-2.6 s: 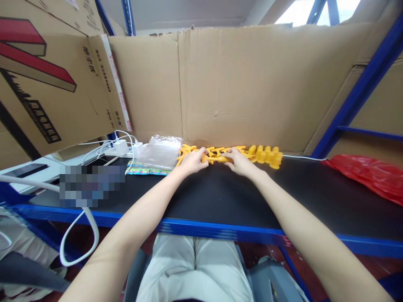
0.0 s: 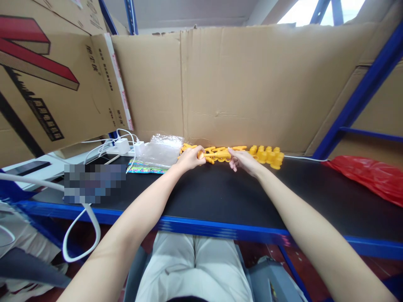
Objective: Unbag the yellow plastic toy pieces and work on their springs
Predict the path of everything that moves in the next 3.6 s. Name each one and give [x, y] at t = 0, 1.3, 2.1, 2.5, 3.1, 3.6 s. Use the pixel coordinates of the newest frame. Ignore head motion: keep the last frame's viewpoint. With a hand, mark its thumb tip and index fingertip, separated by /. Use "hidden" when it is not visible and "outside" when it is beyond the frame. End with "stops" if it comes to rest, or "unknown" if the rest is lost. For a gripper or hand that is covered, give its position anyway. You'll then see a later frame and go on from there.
yellow curved toy piece with spring: [205, 155] [205, 155] [207, 155] [207, 156] [206, 155] [241, 140]
yellow flared toy tube: [223, 155] [222, 155] [223, 155] [222, 155] [222, 154] [252, 148]
left hand: [203, 160]/[204, 154] [204, 161]/[204, 155] [204, 160]/[205, 154] [204, 160]/[204, 155] [205, 159]/[204, 149] [197, 163]/[201, 162]
right hand: [227, 148]/[229, 159] [225, 153]/[226, 155] [225, 152]/[224, 159] [225, 158]/[226, 154] [227, 153]/[228, 153] [251, 152]/[251, 145]

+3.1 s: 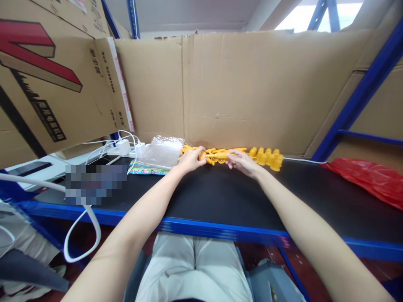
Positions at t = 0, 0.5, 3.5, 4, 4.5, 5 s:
yellow curved toy piece with spring: [207, 156] [242, 142] [239, 148] stops
yellow flared toy tube: [222, 156] [252, 150] hidden hidden hidden hidden
yellow curved toy piece with spring: hidden hidden [195, 146] [200, 154] [199, 158] [203, 156]
yellow flared toy tube: hidden hidden hidden [240, 171] [236, 171] [233, 162]
left hand: [205, 160]/[205, 151] [198, 164]/[201, 164] [201, 142]/[200, 147] [208, 152]/[205, 157] [204, 163]/[202, 164] [204, 155]/[206, 154]
right hand: [228, 155]/[228, 155] [251, 154]/[251, 147] unknown

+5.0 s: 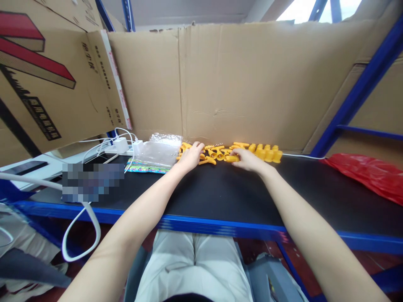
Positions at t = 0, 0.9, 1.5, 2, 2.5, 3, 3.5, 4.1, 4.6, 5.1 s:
yellow curved toy piece with spring: [201, 154] [204, 156] [205, 156] [206, 156] [206, 155] [206, 156] [206, 155] [207, 155] [206, 155] [237, 135]
yellow flared toy tube: [232, 159] [227, 158] [226, 157] [222, 155] [222, 155] [222, 155] [221, 154] [221, 155] [221, 155] [251, 141]
left hand: [202, 152]/[204, 151] [204, 157]/[207, 156] [206, 159]/[207, 154] [204, 159]/[205, 155] [204, 158]/[205, 153] [205, 159]/[204, 153] [205, 160]/[203, 153] [206, 159]/[204, 153] [207, 159]/[204, 153] [203, 162]/[205, 159]
right hand: [233, 163]/[231, 159] [228, 163]/[225, 156] [226, 160]/[222, 154] [225, 161]/[222, 152] [226, 151]/[225, 154] [224, 152]/[227, 159] [224, 159]/[223, 152] [225, 156]/[225, 158] [224, 153]/[224, 158] [244, 143]/[252, 140]

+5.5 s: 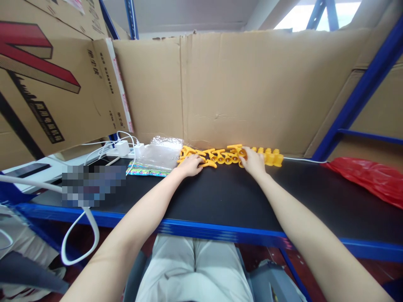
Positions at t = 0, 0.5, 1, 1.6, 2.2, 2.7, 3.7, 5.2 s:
yellow curved toy piece with spring: hidden hidden [187, 151] [196, 139] [201, 151] [203, 159] stops
yellow flared toy tube: hidden hidden hidden hidden [266, 159] [255, 160] [233, 160] [222, 157]
left hand: [202, 167]/[205, 164] [200, 168]/[202, 157] [193, 160]/[193, 157] [197, 144]/[197, 138] [204, 154]/[208, 151] [206, 160]/[207, 158] [206, 159]/[207, 156] [202, 161]/[202, 155]
right hand: [241, 157]/[240, 150] [238, 159]/[238, 150] [245, 152]/[247, 144] [279, 162]/[287, 152] [265, 162]/[263, 155] unknown

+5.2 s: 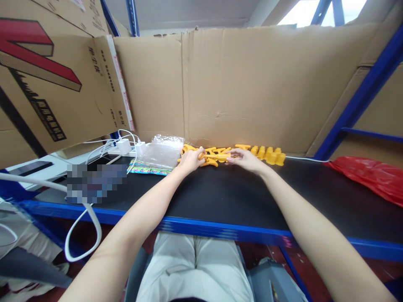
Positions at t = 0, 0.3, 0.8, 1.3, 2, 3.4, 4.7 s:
right hand: [226, 159]/[225, 154] [225, 153]/[224, 154] [227, 152]/[229, 159] [228, 152]/[226, 161] [225, 158]/[226, 155] [227, 159]/[229, 157] [227, 150]/[225, 158]

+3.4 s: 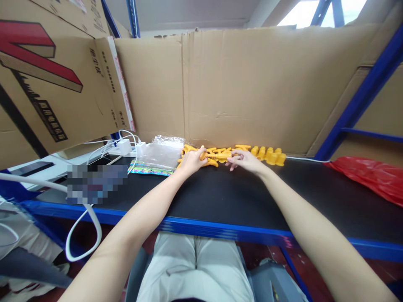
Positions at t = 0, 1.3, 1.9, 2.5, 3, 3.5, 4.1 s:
yellow curved toy piece with spring: [208, 155] [210, 155] [233, 141] hidden hidden hidden hidden
yellow flared toy tube: [225, 155] [225, 155] [249, 145] [240, 154] hidden hidden hidden
yellow curved toy piece with spring: [212, 164] [212, 164] [212, 164] [212, 164] [204, 158] [202, 163] [229, 167]
left hand: [206, 158]/[205, 152] [207, 158]/[207, 153] [208, 164]/[211, 157] [204, 168]/[208, 164] [202, 158]/[205, 149] [203, 153]/[201, 146] [212, 165]/[213, 167]
right hand: [227, 160]/[229, 158] [227, 150]/[225, 159] [244, 142]/[249, 145] [234, 157]/[234, 151] [232, 157]/[233, 151] [266, 154]/[271, 149] [263, 162]/[264, 161]

